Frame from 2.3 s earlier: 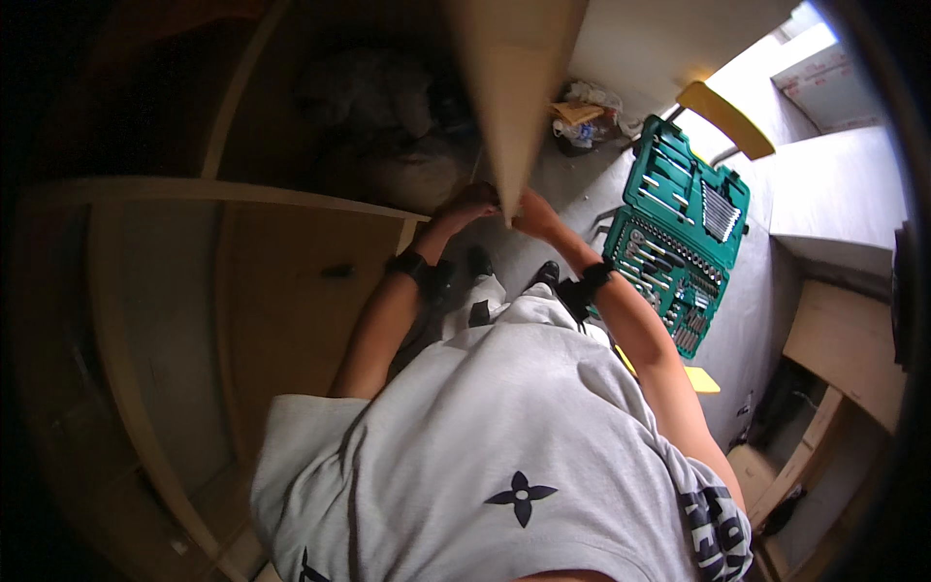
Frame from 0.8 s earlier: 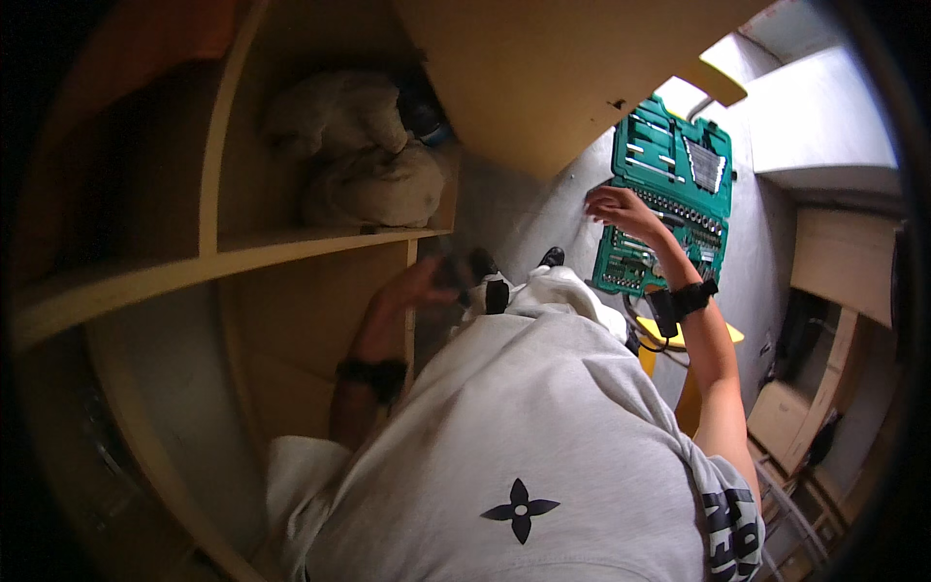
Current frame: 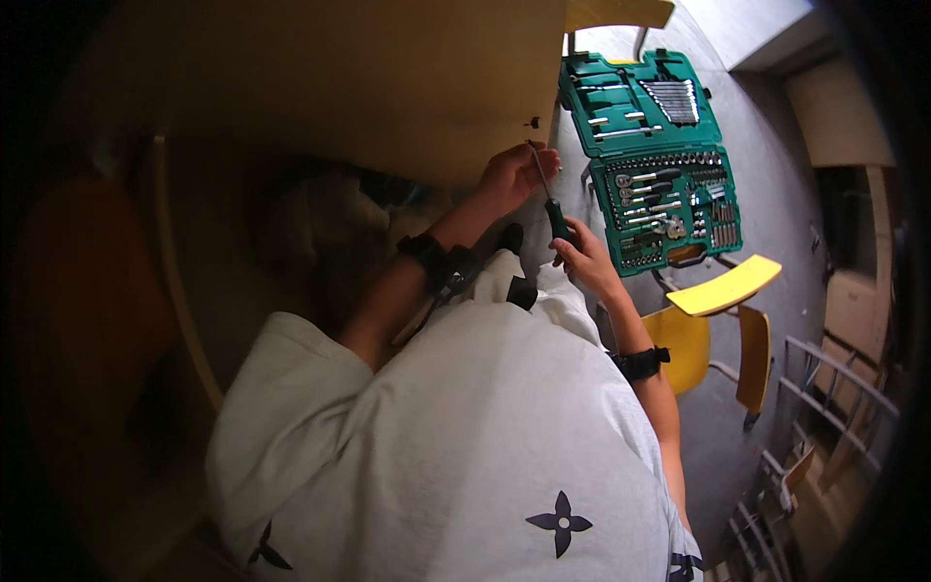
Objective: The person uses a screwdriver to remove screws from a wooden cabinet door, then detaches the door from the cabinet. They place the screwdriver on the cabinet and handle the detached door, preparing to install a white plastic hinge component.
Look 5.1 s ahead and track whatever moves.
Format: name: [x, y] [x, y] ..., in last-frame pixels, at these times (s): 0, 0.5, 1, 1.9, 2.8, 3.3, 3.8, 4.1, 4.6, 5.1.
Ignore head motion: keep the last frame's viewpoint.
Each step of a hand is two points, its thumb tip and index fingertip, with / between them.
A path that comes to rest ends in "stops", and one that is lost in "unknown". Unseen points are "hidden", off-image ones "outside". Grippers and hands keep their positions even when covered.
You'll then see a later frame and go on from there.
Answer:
green-handled screwdriver: [551, 204] [542, 192] [542, 190] [532, 163] [530, 150] [531, 141] [540, 140] [540, 142] [543, 136] [538, 127]
wooden cabinet door: [356, 80] [363, 65] [364, 62] [413, 4] outside [378, 1] [338, 23] stops
left hand: [527, 147]/[541, 146] [528, 136]/[539, 134] [528, 131]/[540, 128] [518, 105]/[527, 105] [514, 93]/[522, 95] [514, 88]/[522, 88] [524, 92]/[529, 87] [524, 94]/[530, 87] [521, 89]/[528, 85] [522, 86]/[523, 80]
right hand: [556, 244]/[557, 223] [544, 243]/[552, 226] [542, 241]/[553, 224] [532, 216]/[551, 192] [532, 201]/[547, 177] [537, 192]/[553, 167] [544, 197]/[559, 173] [546, 199]/[560, 175] [551, 190]/[566, 167] [546, 174]/[559, 161]

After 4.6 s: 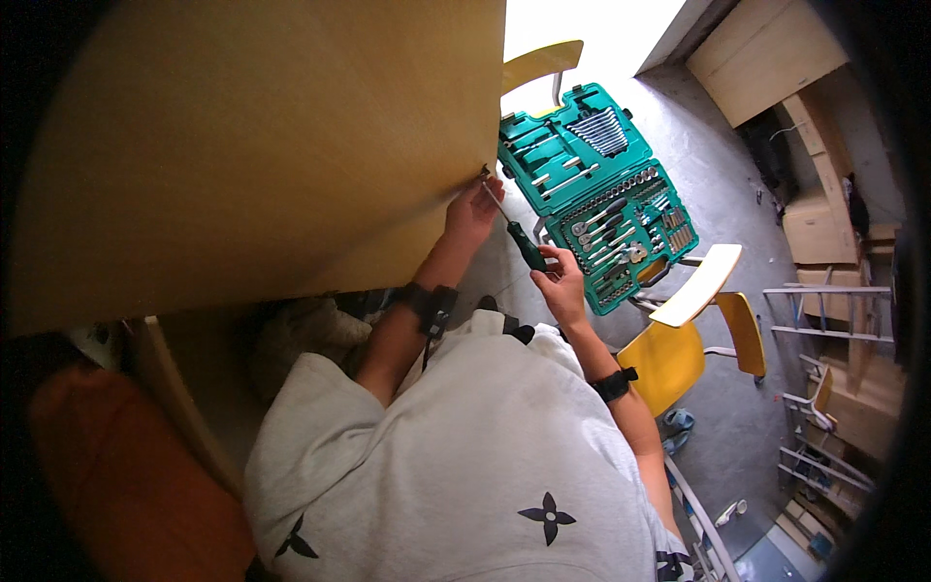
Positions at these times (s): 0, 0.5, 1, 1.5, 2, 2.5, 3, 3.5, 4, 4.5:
green-handled screwdriver: [511, 224] [504, 216] [505, 204] [501, 197] [501, 196] [483, 192] [482, 194] [488, 199] [488, 191] [476, 203]
wooden cabinet door: [291, 153] [289, 152] [284, 142] [284, 142] [284, 142] [335, 83] [351, 83] [359, 70] [353, 77] [325, 95]
left hand: [477, 183]/[483, 177] [477, 179]/[476, 172] [487, 178]/[495, 175] [487, 172]/[489, 173] [499, 184]/[500, 183] [441, 160]/[452, 154] [440, 162]/[451, 155] [447, 162]/[460, 154] [443, 162]/[453, 154] [443, 161]/[453, 157]
right hand: [533, 274]/[540, 249] [524, 261]/[531, 244] [541, 231]/[531, 229] [531, 228]/[525, 221] [521, 223]/[527, 211] [508, 222]/[518, 201] [510, 216]/[513, 203] [520, 215]/[507, 219] [522, 225]/[529, 198] [480, 158]/[471, 129]

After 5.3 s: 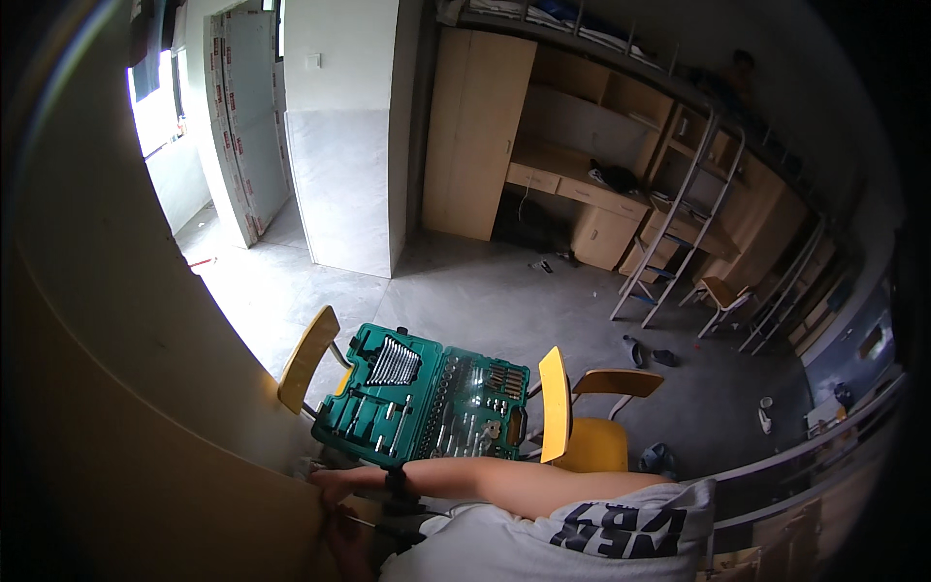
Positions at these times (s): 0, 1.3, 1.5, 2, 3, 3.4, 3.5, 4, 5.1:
green-handled screwdriver: [377, 528] [419, 543] [417, 549] [403, 568] [410, 561] [409, 560] [410, 559] [406, 554] [420, 551]
wooden cabinet door: [182, 487] [219, 542] [220, 543] [212, 554] outside outside outside outside [245, 577]
left hand: [328, 513]/[331, 505] [389, 542]/[373, 532] [389, 545]/[371, 537] [353, 543]/[358, 537] [372, 540]/[369, 531] [371, 541]/[370, 535] [368, 541]/[368, 534] [365, 541]/[368, 534] [387, 534]/[400, 524]
right hand: [328, 508]/[310, 498] [356, 531]/[343, 521] [357, 532]/[344, 521] [353, 530]/[341, 520] [366, 534]/[351, 524] [364, 532]/[348, 523] [364, 531]/[348, 522] [367, 534]/[351, 521] [372, 523]/[361, 518]

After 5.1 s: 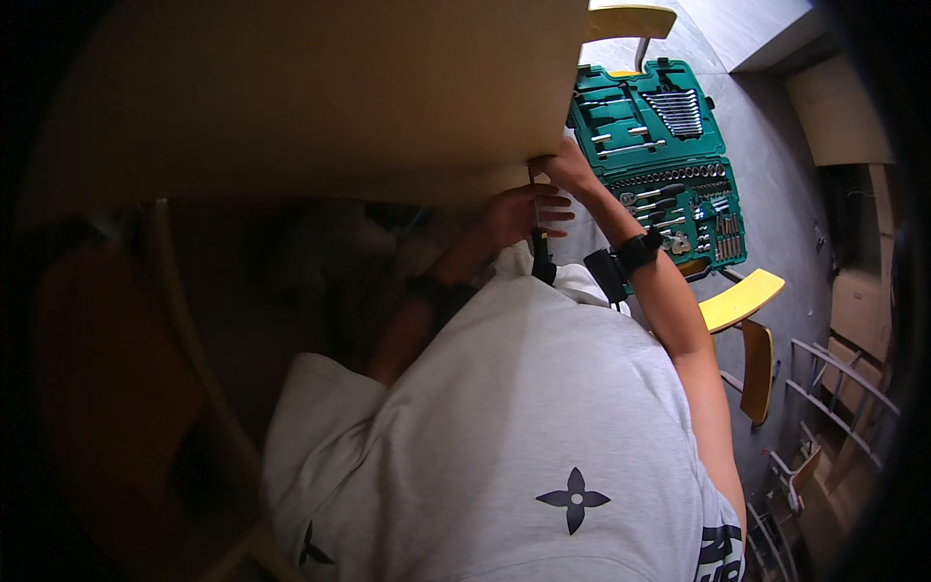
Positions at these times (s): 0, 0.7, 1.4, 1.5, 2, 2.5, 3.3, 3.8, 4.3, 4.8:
wooden cabinet door: [356, 95] [364, 100] [361, 100] [361, 102] [360, 102] [362, 102] [360, 104] [373, 100] [395, 102] [412, 98]
left hand: [534, 185]/[556, 193] [537, 181]/[550, 194] [535, 182]/[543, 189] [534, 184]/[542, 190] [538, 256]/[549, 245] [543, 243]/[552, 244] [536, 235]/[547, 238] [547, 191]/[548, 178] [553, 205]/[553, 198] [540, 208]/[537, 204]

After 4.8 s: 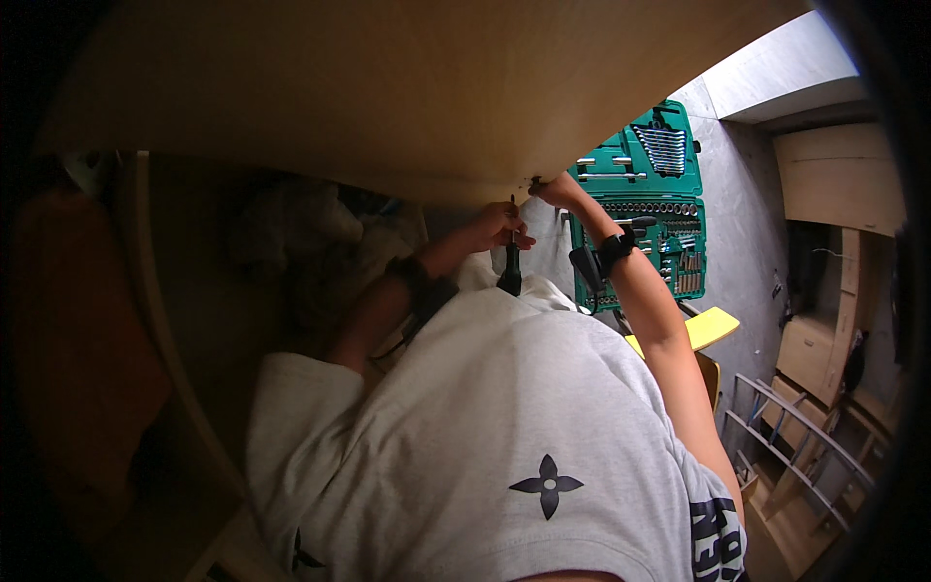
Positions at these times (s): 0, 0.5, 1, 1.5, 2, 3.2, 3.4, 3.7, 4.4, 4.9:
wooden cabinet door: [415, 87] [415, 92] [417, 86] [404, 85] [394, 84] [385, 81] [383, 84] [387, 87] [394, 90] [396, 90]
left hand: [521, 222]/[519, 218] [528, 220]/[525, 211] [527, 215]/[524, 209] [525, 214]/[521, 208] [525, 215]/[522, 208] [513, 253]/[524, 253] [514, 252]/[524, 255] [515, 234]/[528, 242] stops

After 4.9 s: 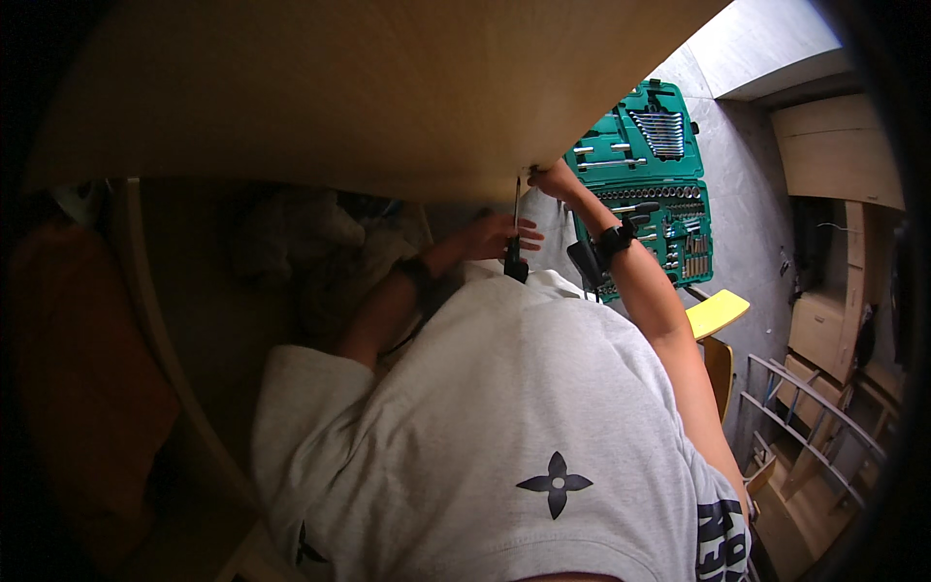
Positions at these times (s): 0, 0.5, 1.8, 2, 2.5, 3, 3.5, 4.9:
green-handled screwdriver: [515, 231] [514, 231] [511, 242] [511, 235] [464, 295] [521, 388] [555, 444] [323, 455]
wooden cabinet door: [386, 90] [392, 93] [409, 90] [440, 85] [388, 87] [295, 236] [295, 246] hidden
left hand: [522, 235]/[529, 234] [517, 240]/[527, 238] [520, 247]/[523, 246] [522, 244]/[518, 240] [469, 311]/[464, 301] [522, 459]/[524, 459] [556, 437]/[557, 437] [473, 499]/[473, 486]
right hand: [530, 178]/[521, 159] [530, 180]/[520, 161] [518, 188]/[515, 171] [510, 185]/[509, 170] [484, 262]/[481, 237] [397, 332]/[397, 308] [383, 324]/[378, 302] [338, 461]/[336, 452]

